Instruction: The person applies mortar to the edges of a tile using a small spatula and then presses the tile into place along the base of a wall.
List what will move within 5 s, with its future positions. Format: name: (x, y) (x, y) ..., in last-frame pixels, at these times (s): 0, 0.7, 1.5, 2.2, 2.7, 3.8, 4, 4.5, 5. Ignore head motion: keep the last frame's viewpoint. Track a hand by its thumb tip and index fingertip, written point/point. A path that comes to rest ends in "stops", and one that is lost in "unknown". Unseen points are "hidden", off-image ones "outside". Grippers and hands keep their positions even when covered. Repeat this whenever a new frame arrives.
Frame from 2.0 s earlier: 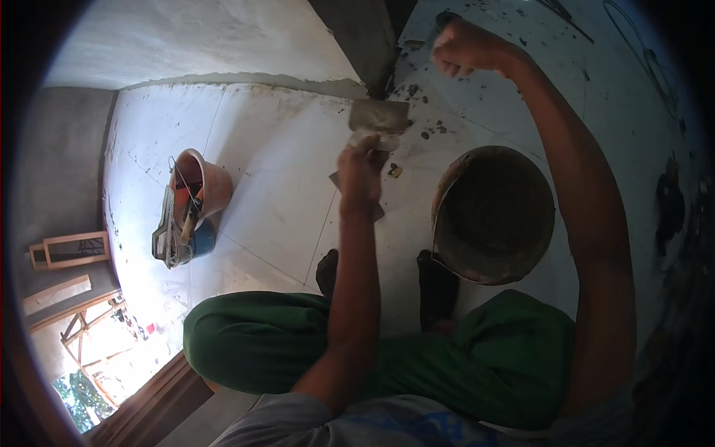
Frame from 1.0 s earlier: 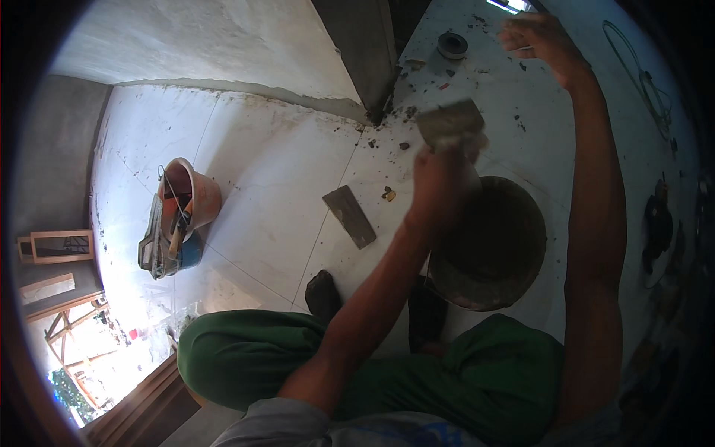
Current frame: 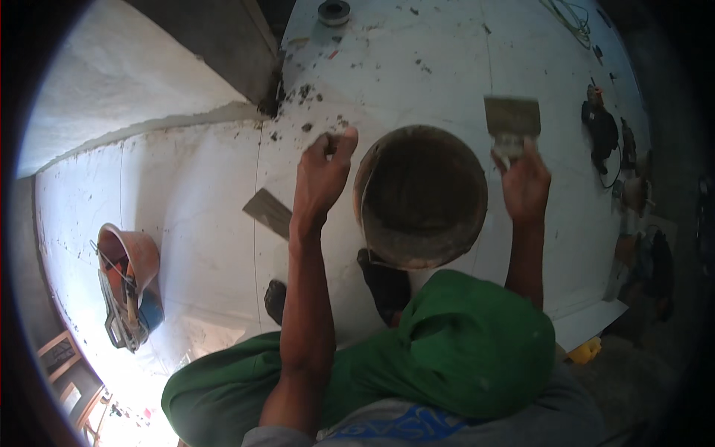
small mortar-covered spatula: (512, 122) (545, 115) (488, 158) (521, 152) (521, 173) (564, 159) (506, 126) (320, 167) (172, 296)
round bucket of mortar: (421, 197) (451, 118) (440, 122) (441, 122) (438, 123) (507, 114) (507, 114) (507, 114) hidden
left hand: (350, 132)/(347, 145) (381, 58)/(384, 64) (378, 83)/(382, 99) (381, 80)/(382, 99) (377, 77)/(377, 99) (434, 147)/(440, 151) (441, 219)/(409, 217) (282, 346)/(281, 347) (320, 437)/(322, 425)
right hand: (532, 145)/(520, 126) (557, 136)/(544, 123) (495, 190)/(482, 164) (536, 149)/(525, 140) (539, 174)/(532, 167) (565, 181)/(576, 169) (523, 153)/(525, 141) (331, 153)/(333, 156) (164, 285)/(162, 282)

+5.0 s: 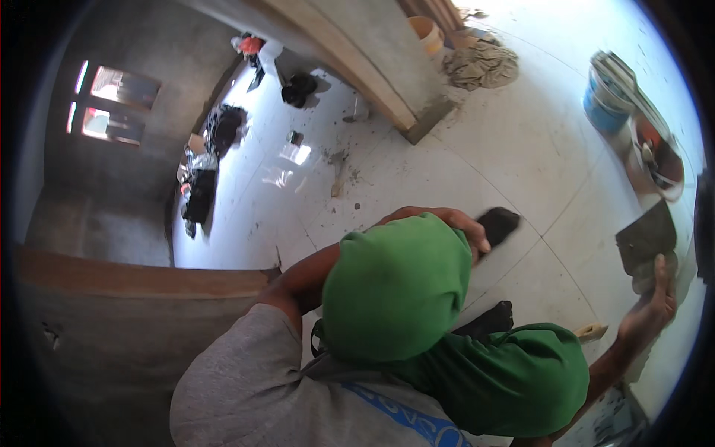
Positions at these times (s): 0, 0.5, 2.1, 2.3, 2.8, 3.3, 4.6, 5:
small mortar-covered spatula: (648, 246) (564, 161) (538, 167) (535, 170) (548, 180) (578, 235) (534, 379) (534, 379)
long white tile strip: hidden hidden (302, 230) (299, 235) (270, 198) (221, 50) hidden hidden
left hand: (446, 244)/(451, 250) (411, 184)/(412, 199) (310, 228)/(291, 245) (307, 230)/(300, 243) (270, 201)/(278, 203) (318, 16)/(313, 20) unknown
right hand: (660, 270)/(659, 255) (599, 167)/(597, 175) (566, 181)/(568, 178) (566, 183)/(568, 180) (570, 189)/(574, 194) (597, 248)/(584, 254) (549, 395)/(552, 396) (601, 359)/(616, 357)

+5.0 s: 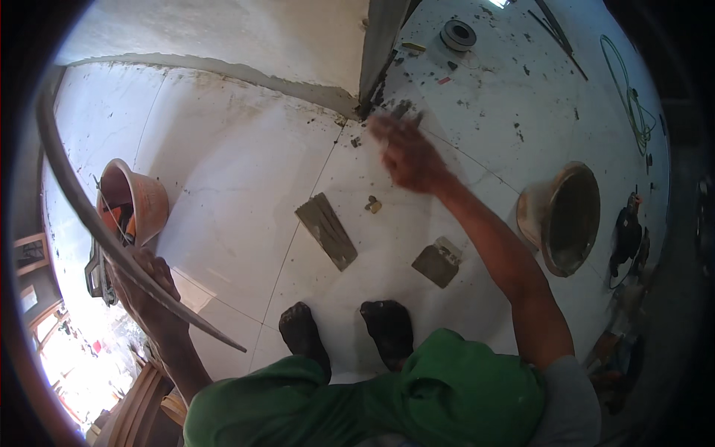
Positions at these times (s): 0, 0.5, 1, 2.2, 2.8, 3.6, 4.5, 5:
long white tile strip: (103, 232) (101, 240) (110, 257) (112, 265) (108, 261) (146, 232) (266, 219) (407, 374)
left hand: (120, 254)/(138, 249) (140, 272)/(148, 262) (135, 274)/(147, 265) (130, 269)/(143, 278) (128, 271)/(143, 283) (122, 253)/(159, 264) (213, 285)/(233, 284) (309, 295)/(324, 272)
right hand: (386, 154)/(375, 128) (403, 102)/(397, 80) (344, 190)/(333, 170) (387, 213)/(375, 195) (373, 123)/(363, 119) (366, 171)/(375, 180) unknown

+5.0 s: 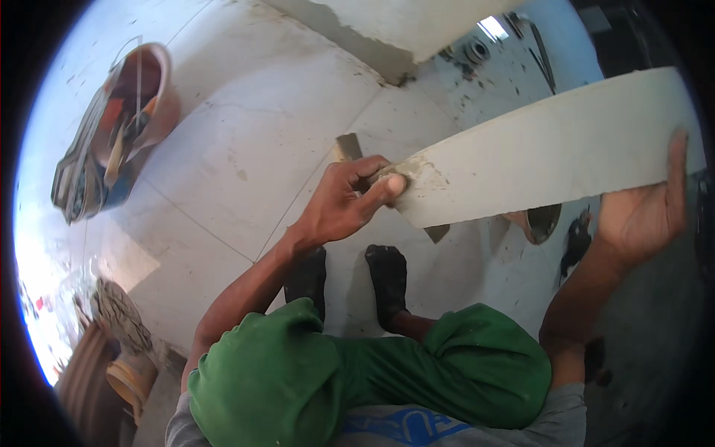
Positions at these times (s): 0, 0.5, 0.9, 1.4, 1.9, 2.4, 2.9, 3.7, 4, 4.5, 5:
small mortar-covered spatula: (437, 232) (437, 232) (437, 232) (437, 232) (437, 232) (437, 232) (437, 232) (437, 232) (437, 232) (436, 221) (429, 157)
long white tile strip: (553, 151) (565, 183) (565, 162) (499, 155) (415, 115) (303, 138) (396, 122) (347, 125) (290, 109) (334, 157) (341, 162)
left hand: (396, 178)/(392, 173) (422, 182)/(425, 190) (415, 158)/(405, 161) (399, 218)/(389, 210) (236, 148)/(245, 140) (63, 145)/(77, 136) (209, 8)/(221, 15) (187, 100)/(193, 96) (141, 155)/(150, 143) (209, 162)/(216, 166) (240, 167)/(245, 178)
right hand: (681, 147)/(666, 105) (652, 183)/(643, 155) (645, 155)/(636, 128) (567, 136)/(548, 117) (488, 106)/(456, 101) (464, 130)/(478, 118) (468, 123)/(460, 120) (481, 127)/(477, 137) (400, 192)/(405, 195) (436, 231)/(453, 213) (432, 185)/(434, 184)

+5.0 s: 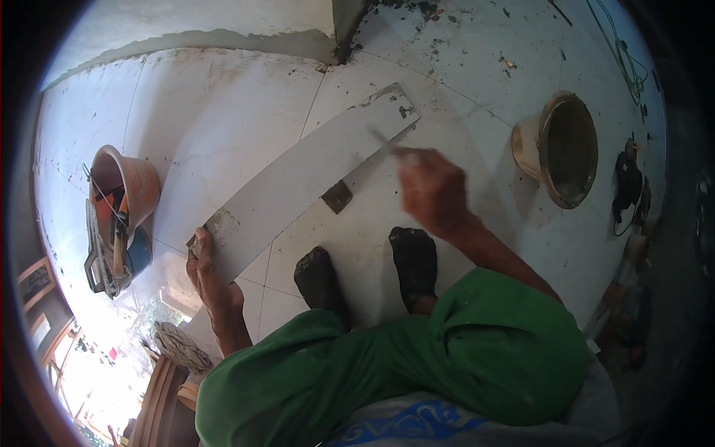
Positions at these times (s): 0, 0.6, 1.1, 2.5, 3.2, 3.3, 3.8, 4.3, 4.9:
small mortar-covered spatula: (387, 143) (407, 88) (386, 104) (342, 130) (385, 102) (385, 134) (420, 147) (455, 139) (493, 96)
long white tile strip: (299, 175) (307, 176) (299, 179) (290, 182) (296, 175) (294, 171) (305, 167) (316, 165) (335, 161)
left hand: (199, 227)/(212, 229) (206, 224)/(216, 222) (204, 228)/(215, 226) (192, 236)/(198, 244) (190, 228)/(195, 234) (186, 222)/(193, 231) (195, 216)/(200, 230) (196, 220)/(199, 232) (229, 226)/(210, 216)
right hand: (407, 172)/(409, 170) (411, 121)/(414, 117) (394, 115)/(401, 121) (409, 130)/(410, 129) (405, 140)/(398, 113) (404, 167)/(399, 138) (425, 162)/(420, 146) (459, 147)/(449, 151) (500, 122)/(502, 118)

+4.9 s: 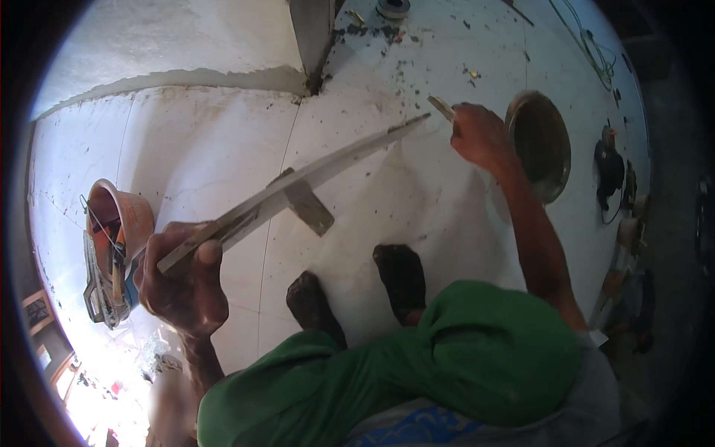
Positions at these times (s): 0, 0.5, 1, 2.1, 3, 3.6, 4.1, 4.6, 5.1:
small mortar-covered spatula: (444, 110) (380, 140) (430, 106) (450, 157) (412, 153) (446, 163) (436, 190) stops
long white tile strip: (299, 184) (286, 186) (294, 188) (305, 176) (296, 172) (294, 167) (403, 83) (383, 76) (332, 43)
left hand: (216, 241)/(201, 236) (202, 237)/(191, 234) (210, 232)/(199, 234) (207, 222)/(199, 231) (198, 201)/(197, 218) (195, 201)/(182, 210) outside (248, 6)/(232, 13) outside/(260, 13)
right hand: (459, 133)/(460, 130) (430, 146)/(436, 146) (447, 125)/(447, 120) (457, 169)/(449, 170) (423, 156)/(426, 159) (458, 167)/(465, 166) (428, 151)/(389, 97) (395, 116)/(373, 44) (327, 34)/outside

